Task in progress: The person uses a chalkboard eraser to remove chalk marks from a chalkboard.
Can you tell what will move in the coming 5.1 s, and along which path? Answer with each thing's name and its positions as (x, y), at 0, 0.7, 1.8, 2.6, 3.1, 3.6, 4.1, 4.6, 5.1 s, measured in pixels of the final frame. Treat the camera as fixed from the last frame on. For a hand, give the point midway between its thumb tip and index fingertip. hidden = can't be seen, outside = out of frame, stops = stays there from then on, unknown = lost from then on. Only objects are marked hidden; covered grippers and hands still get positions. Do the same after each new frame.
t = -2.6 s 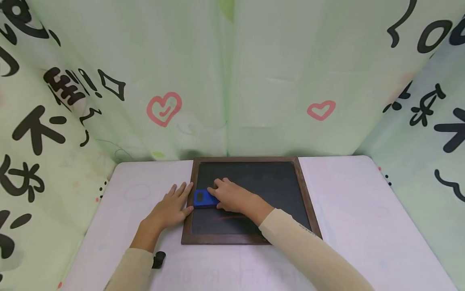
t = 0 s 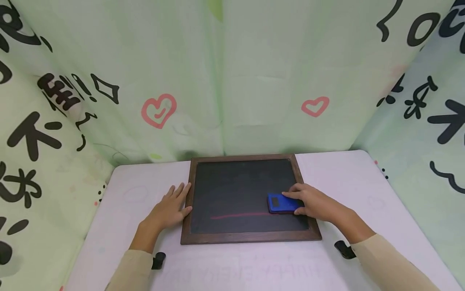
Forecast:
blue chalkboard eraser: (284, 203) (287, 220) (270, 217) (237, 216) (216, 215) (206, 211) (206, 217) (217, 221) (248, 217)
right hand: (293, 202) (297, 220) (280, 214) (246, 214) (226, 213) (216, 209) (216, 214) (228, 218) (257, 215)

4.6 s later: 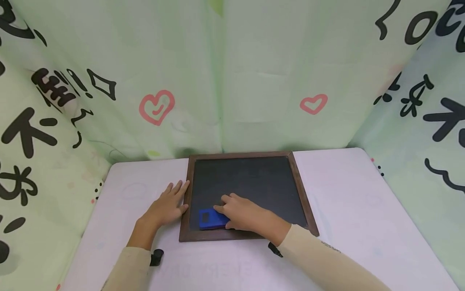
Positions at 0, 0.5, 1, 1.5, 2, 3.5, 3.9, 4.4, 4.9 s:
blue chalkboard eraser: (215, 218) (246, 214) (282, 209) (283, 209) (262, 212) (203, 213) (211, 209) (233, 205) (258, 197)
right hand: (226, 215) (255, 212) (291, 207) (292, 207) (271, 209) (214, 211) (222, 207) (242, 203) (267, 195)

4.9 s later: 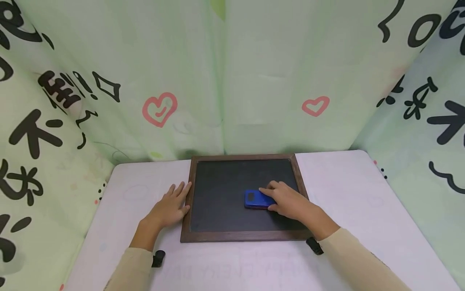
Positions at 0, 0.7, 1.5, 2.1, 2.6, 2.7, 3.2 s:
blue chalkboard eraser: (260, 199) (283, 194) (283, 193) (303, 169) (324, 169) (329, 173) hidden
right hand: (269, 197) (292, 192) (292, 191) (312, 173) (332, 173) (336, 176) unknown

